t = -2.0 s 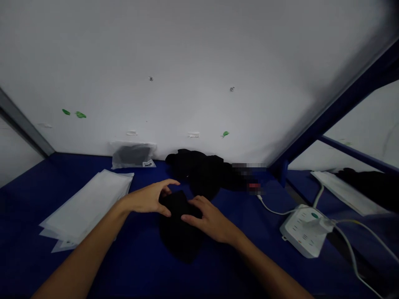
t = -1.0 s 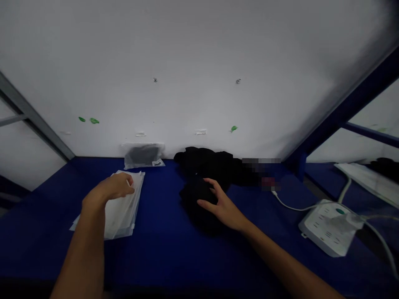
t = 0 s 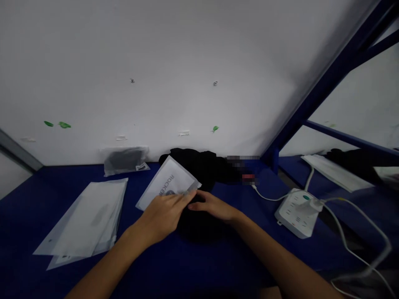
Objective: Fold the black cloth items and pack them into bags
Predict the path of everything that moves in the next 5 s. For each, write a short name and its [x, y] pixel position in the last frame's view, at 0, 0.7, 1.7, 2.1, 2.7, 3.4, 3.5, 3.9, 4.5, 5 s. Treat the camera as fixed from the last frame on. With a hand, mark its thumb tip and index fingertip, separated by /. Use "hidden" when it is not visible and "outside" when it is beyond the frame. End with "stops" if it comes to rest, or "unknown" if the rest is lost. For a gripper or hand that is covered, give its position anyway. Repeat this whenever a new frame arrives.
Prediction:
black cloth item: [199, 223] [203, 218] [200, 196] [197, 201] hidden hidden hidden hidden hidden hidden
frosted zip bag with ROCKBROS logo: [168, 184] [178, 180] [184, 188] [180, 193] [178, 187] [164, 196] [163, 193] [157, 209] [161, 212] [151, 230]
left hand: [182, 204]/[196, 192] [189, 210]/[194, 199] [194, 215]/[193, 222] [195, 213]/[194, 220] [192, 209]/[190, 215] [193, 211]/[192, 219] [184, 198]/[182, 207] [174, 193]/[178, 186] [176, 194]/[178, 179] [164, 184]/[167, 190]
right hand: [190, 206]/[182, 194] [192, 204]/[188, 183] [194, 196]/[199, 170] [193, 200]/[198, 191] [186, 201]/[183, 192] [185, 201]/[185, 205] [183, 207]/[183, 209] [175, 219]/[176, 221] [175, 180]/[176, 184] [167, 187]/[169, 191]

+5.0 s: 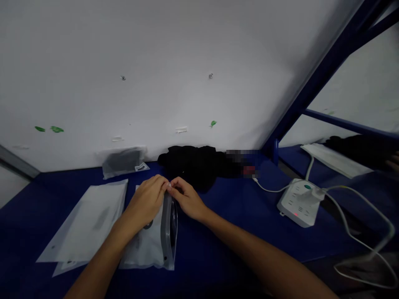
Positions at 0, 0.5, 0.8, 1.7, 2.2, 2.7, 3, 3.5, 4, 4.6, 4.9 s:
frosted zip bag with ROCKBROS logo: [153, 233] [151, 227] [149, 226] [150, 222] [143, 213] [150, 213] [147, 212] [152, 207] [149, 215] [151, 219] [150, 220]
left hand: [165, 183]/[168, 189] [159, 179]/[160, 185] [161, 181]/[161, 186] [156, 178]/[159, 182] [137, 168]/[140, 171] [164, 195]/[171, 197] [163, 191]/[166, 195] [163, 193]/[165, 192] [163, 195]/[165, 199] [165, 201]/[165, 196] [162, 198]/[164, 195]
right hand: [167, 187]/[170, 190] [160, 232]/[164, 207] [161, 230]/[163, 212] [165, 203]/[168, 206] [159, 218]/[164, 221] [169, 201]/[170, 204] [167, 207]/[168, 192] [165, 201]/[170, 199] [169, 205]/[166, 210] [168, 200]/[169, 201] [168, 199]/[169, 202]

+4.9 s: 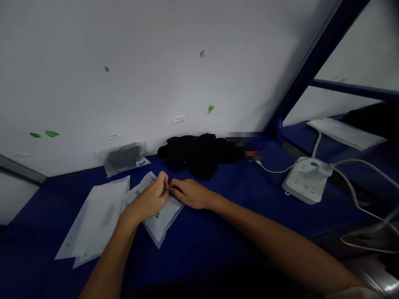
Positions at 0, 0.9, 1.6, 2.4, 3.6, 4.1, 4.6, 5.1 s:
frosted zip bag with ROCKBROS logo: [156, 211] [159, 211] [156, 211] [156, 188] [145, 162] [128, 165] stops
black cloth item: hidden hidden hidden hidden [177, 151] [177, 151] [174, 151] [166, 169]
left hand: [165, 189]/[166, 187] [167, 188]/[169, 190] [166, 189]/[167, 190] [157, 174]/[159, 177] [160, 171]/[154, 168] [163, 175]/[163, 168] [174, 175]/[168, 163] [162, 170]/[152, 157]
right hand: [171, 190]/[172, 193] [177, 195]/[180, 197] [174, 194]/[177, 198] [168, 191]/[169, 190] [190, 165]/[187, 150] [187, 169]/[182, 150] [184, 165]/[177, 152] [185, 168]/[179, 161]

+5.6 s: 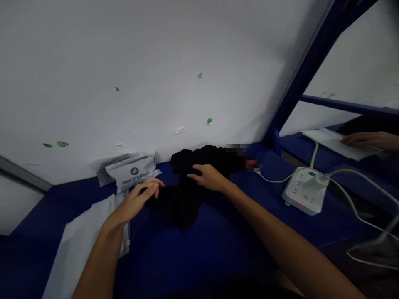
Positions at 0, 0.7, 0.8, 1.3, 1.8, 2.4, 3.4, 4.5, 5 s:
black cloth item: [176, 202] [185, 198] [185, 198] [188, 199] [180, 203] [180, 202] [170, 210] [173, 210] [175, 191]
left hand: [158, 185]/[154, 201] [196, 209]/[197, 188] [195, 209]/[197, 188] [180, 187]/[184, 182] [180, 188]/[183, 181] [194, 205]/[186, 191] [168, 195]/[169, 183] [170, 211]/[172, 196] [173, 191]/[170, 177]
right hand: [188, 175]/[190, 175] [200, 171]/[205, 177] [199, 172]/[205, 178] [200, 175]/[203, 169] [183, 206]/[182, 197] [185, 186]/[182, 180] [178, 195]/[180, 185] [175, 204]/[177, 190] [178, 196]/[178, 174]

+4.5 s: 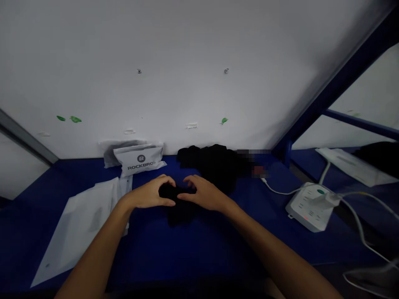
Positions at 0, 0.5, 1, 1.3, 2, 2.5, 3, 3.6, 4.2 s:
black cloth item: [178, 202] [182, 184] [186, 187] [185, 187] [188, 187] [189, 189] [195, 191] [201, 191] [199, 194]
frosted zip bag: [77, 228] [77, 228] [99, 218] [103, 215] [146, 211] [171, 212] [174, 183] [177, 169] [177, 169]
left hand: [173, 203]/[176, 188] [178, 184]/[177, 170] [117, 184]/[109, 187] [116, 192]/[113, 187] [161, 179]/[168, 172] [174, 182]/[178, 176] [179, 190]/[177, 183] [172, 182]/[172, 187] [185, 187]/[181, 195]
right hand: [179, 197]/[182, 184] [183, 190]/[185, 168] [184, 187]/[183, 173] [184, 188]/[183, 173] [186, 186]/[185, 167] [178, 194]/[177, 188] [186, 181]/[183, 179] [194, 180]/[192, 181] [191, 176]/[186, 172]

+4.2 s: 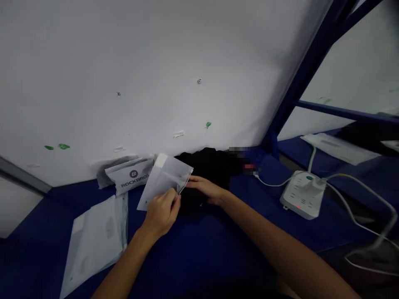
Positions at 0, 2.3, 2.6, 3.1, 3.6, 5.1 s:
black cloth item: [193, 201] [178, 204] [171, 201] [170, 208] [156, 241] [166, 225]
frosted zip bag: [165, 181] [177, 192] [171, 190] [170, 199] [153, 237] [160, 226]
left hand: [178, 196]/[175, 205] [195, 211]/[193, 220] [184, 204]/[181, 213] [178, 198]/[177, 205] [167, 192]/[168, 197] [166, 194]/[168, 180]
right hand: [183, 184]/[178, 181] [175, 191]/[176, 188] [187, 174]/[186, 179] [181, 181]/[180, 188] [170, 195]/[172, 204] [172, 198]/[177, 209]

